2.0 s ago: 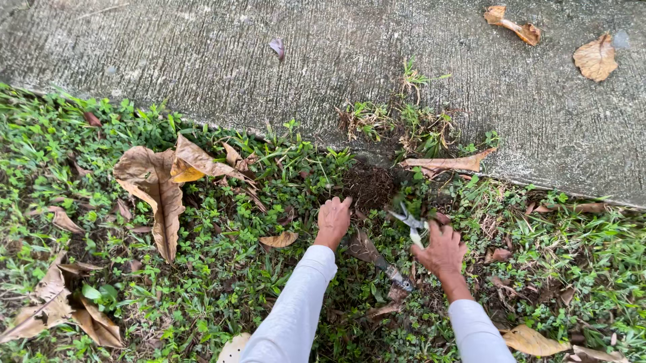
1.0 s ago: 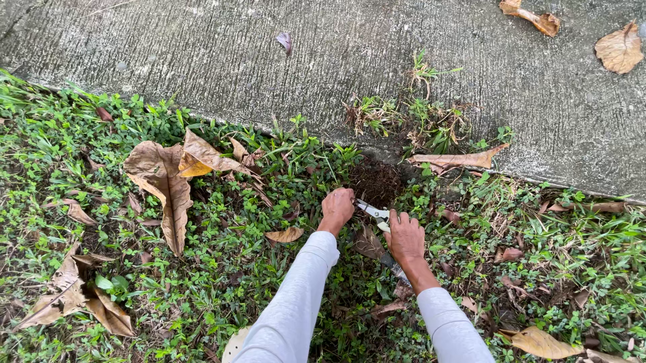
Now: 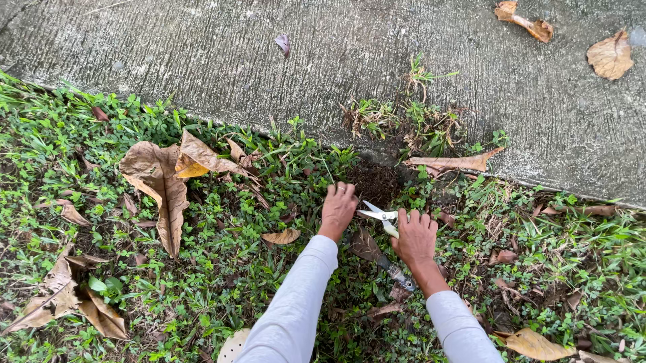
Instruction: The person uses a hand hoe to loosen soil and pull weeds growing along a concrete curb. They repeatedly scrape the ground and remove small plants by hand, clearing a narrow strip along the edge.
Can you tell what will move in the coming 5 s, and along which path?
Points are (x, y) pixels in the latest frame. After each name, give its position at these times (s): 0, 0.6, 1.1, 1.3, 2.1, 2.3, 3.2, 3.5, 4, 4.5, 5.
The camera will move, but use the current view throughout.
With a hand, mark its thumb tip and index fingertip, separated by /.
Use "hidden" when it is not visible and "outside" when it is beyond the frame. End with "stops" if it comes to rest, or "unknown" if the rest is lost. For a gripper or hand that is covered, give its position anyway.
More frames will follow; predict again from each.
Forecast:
pruning shears with pale handles: (386, 217) (383, 217) (376, 215) (373, 213) (374, 217) (377, 219) (373, 221) (380, 215) (381, 206) (377, 198) (377, 193)
left hand: (344, 203)/(347, 201) (343, 203)/(345, 202) (347, 203)/(346, 199) (347, 203)/(346, 200) (347, 202)/(345, 200) (348, 203)/(347, 200) (349, 181)/(344, 180) (353, 197)/(343, 185) (347, 187)/(341, 189) (359, 196)/(355, 199) (355, 194)/(350, 199)
right hand: (394, 238)/(404, 212) (387, 238)/(401, 211) (378, 237)/(391, 215) (375, 234)/(388, 217) (369, 245)/(389, 209) (376, 245)/(391, 210) (382, 235)/(383, 227) (382, 239)/(394, 212) (376, 225)/(396, 202) (372, 218)/(389, 197) (373, 214)/(391, 191)

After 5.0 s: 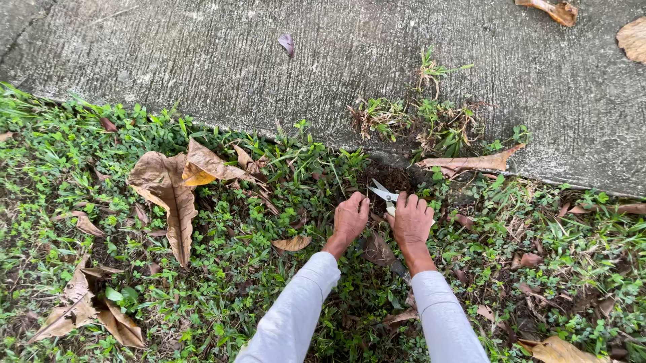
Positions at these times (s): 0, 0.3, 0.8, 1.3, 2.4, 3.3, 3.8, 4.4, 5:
pruning shears with pale handles: (390, 198) (400, 194) (390, 193) (393, 197) (469, 215) stops
rusty flat-bladed hand hoe: (388, 258) (388, 258) (388, 258) (388, 258) (388, 260) (410, 200) (433, 212) (435, 230) (429, 235)
small green weed tuft: hidden hidden hidden hidden hidden hidden hidden (397, 222) (402, 202)
left hand: (367, 199)/(362, 203) (366, 196)/(361, 201) (372, 203)/(367, 207) (381, 205)/(377, 212) (352, 189)/(354, 182) (370, 189)/(371, 187) (392, 221)/(396, 216) (397, 224)/(398, 230) (412, 204)/(411, 208)
right hand: (387, 218)/(404, 194) (398, 216)/(414, 189) (387, 214)/(401, 189) (388, 213)/(405, 197) (395, 277)/(404, 264) (414, 223)/(420, 214) (443, 238)/(450, 227) (444, 250)/(450, 238) (436, 257)/(440, 250)

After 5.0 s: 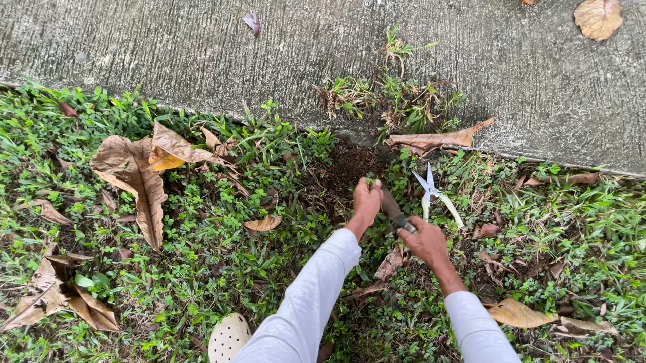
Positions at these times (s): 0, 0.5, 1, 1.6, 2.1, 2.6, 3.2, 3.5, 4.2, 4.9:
rusty flat-bladed hand hoe: (395, 212) (396, 216) (405, 193) (419, 201) (416, 197) (414, 196) (386, 204) (382, 202) (419, 194) (423, 196)
small green weed tuft: (370, 182) (356, 139) hidden hidden hidden hidden hidden hidden hidden hidden
small green weed sprig: hidden hidden hidden hidden hidden hidden (355, 167) (353, 140) hidden hidden
left hand: (380, 183)/(379, 187) (358, 141)/(360, 141) (367, 198)/(375, 193) (363, 194)/(370, 183) (370, 196)/(377, 186) (372, 198)/(380, 190) (362, 177)/(353, 165) (361, 150)/(351, 142) (375, 182)/(385, 174) (364, 205)/(375, 194)
right hand: (403, 233)/(407, 226) (412, 235)/(415, 225) (409, 218)/(418, 207) (422, 224)/(431, 218) (419, 219)/(423, 219) (416, 219)/(419, 219) (389, 219)/(392, 223) (382, 216)/(385, 222) (417, 218)/(423, 215) (424, 216)/(434, 212)

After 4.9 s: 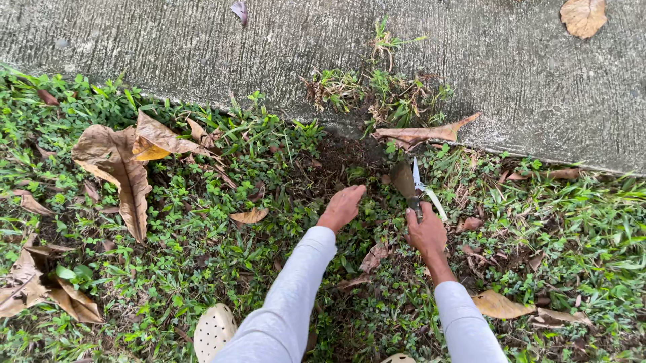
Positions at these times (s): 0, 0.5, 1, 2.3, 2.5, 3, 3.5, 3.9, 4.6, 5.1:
rusty flat-bladed hand hoe: (409, 192) (401, 187) (368, 194) (402, 193) (406, 194) (404, 193) (404, 189) (404, 189) (413, 189) (408, 195)
small green weed tuft: hidden (352, 176) (337, 147) hidden hidden hidden hidden hidden hidden hidden
left hand: (351, 200)/(362, 189) (349, 182)/(346, 174) (343, 151)/(339, 147) (369, 180)/(373, 175) (369, 181)/(373, 179) (370, 185)/(375, 181) (370, 198)/(379, 190) (363, 188)/(367, 180) (374, 180)/(376, 176) (378, 191)/(377, 173)
right hand: (409, 211)/(419, 208) (402, 204)/(411, 202) (364, 211)/(369, 213) (402, 216)/(408, 214) (405, 215)/(413, 212) (402, 212)/(412, 208) (404, 209)/(410, 209) (403, 209)/(411, 208) (413, 213)/(425, 211) (406, 216)/(414, 215)

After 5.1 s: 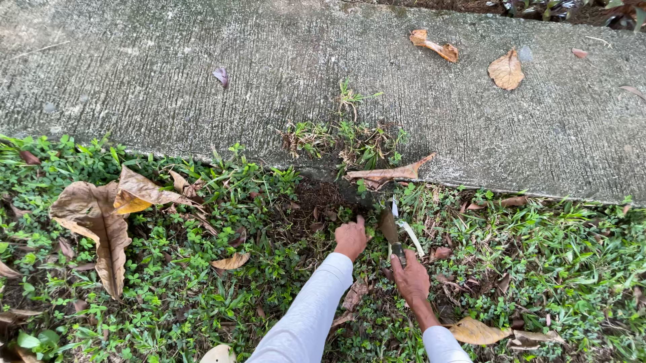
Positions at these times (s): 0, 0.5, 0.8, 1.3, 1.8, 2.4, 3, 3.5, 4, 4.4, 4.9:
rusty flat-bladed hand hoe: (392, 235) (387, 236) (388, 235) (398, 235) (390, 230) (401, 232) (396, 234) (403, 240) (405, 239) (426, 247) (453, 236)
leafy weed with roots: hidden (360, 217) (370, 221) (341, 219) (296, 169) hidden hidden hidden hidden hidden hidden
handful of leafy weeds: hidden hidden hidden hidden hidden hidden (362, 226) (351, 236) (356, 216) (387, 209) (359, 155)
left hand: (362, 234)/(359, 216) (359, 226)/(365, 216) (360, 226)/(365, 218) (339, 220)/(338, 220) (305, 167)/(302, 164) (369, 222)/(371, 219) (363, 229)/(361, 220) (353, 236)/(353, 233) (352, 224)/(357, 209) (394, 214)/(398, 213) (377, 144)/(385, 149)
right hand: (393, 256)/(400, 254) (385, 251)/(390, 250) (389, 253)/(392, 254) (399, 253)/(405, 257) (392, 247)/(400, 246) (404, 254)/(414, 253) (396, 251)/(402, 256) (406, 254)/(414, 256) (408, 258)/(414, 262) (427, 263)/(439, 267) (445, 255)/(451, 263)

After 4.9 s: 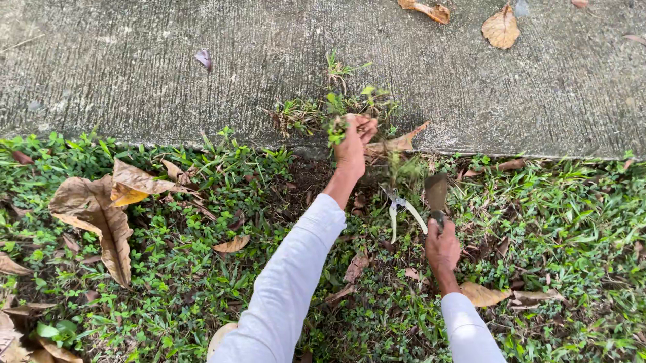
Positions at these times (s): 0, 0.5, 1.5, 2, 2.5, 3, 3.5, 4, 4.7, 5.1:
pruning shears with pale handles: (397, 202) (397, 202) (397, 202) (397, 202) (385, 203) (400, 212) (398, 205) (396, 212) (376, 221) (372, 222)
rusty flat-bladed hand hoe: (437, 202) (365, 208) (321, 222) (313, 231) (342, 224) stops
left hand: (355, 116)/(363, 121) (354, 185)/(356, 187) (320, 215)/(322, 213) (316, 215)/(316, 211) (310, 198)/(316, 195) (342, 215)/(351, 194) (332, 218)/(337, 211) (350, 209)/(359, 201) (337, 205)/(333, 203) (340, 205)/(335, 202)
right hand: (433, 221)/(440, 229) (383, 229)/(387, 231) (366, 231)/(368, 238) (358, 241)/(366, 237) (391, 230)/(397, 223) (401, 244)/(408, 233) (384, 223)/(392, 220) (378, 228)/(391, 216) (377, 246)/(393, 222) (377, 244)/(390, 221)

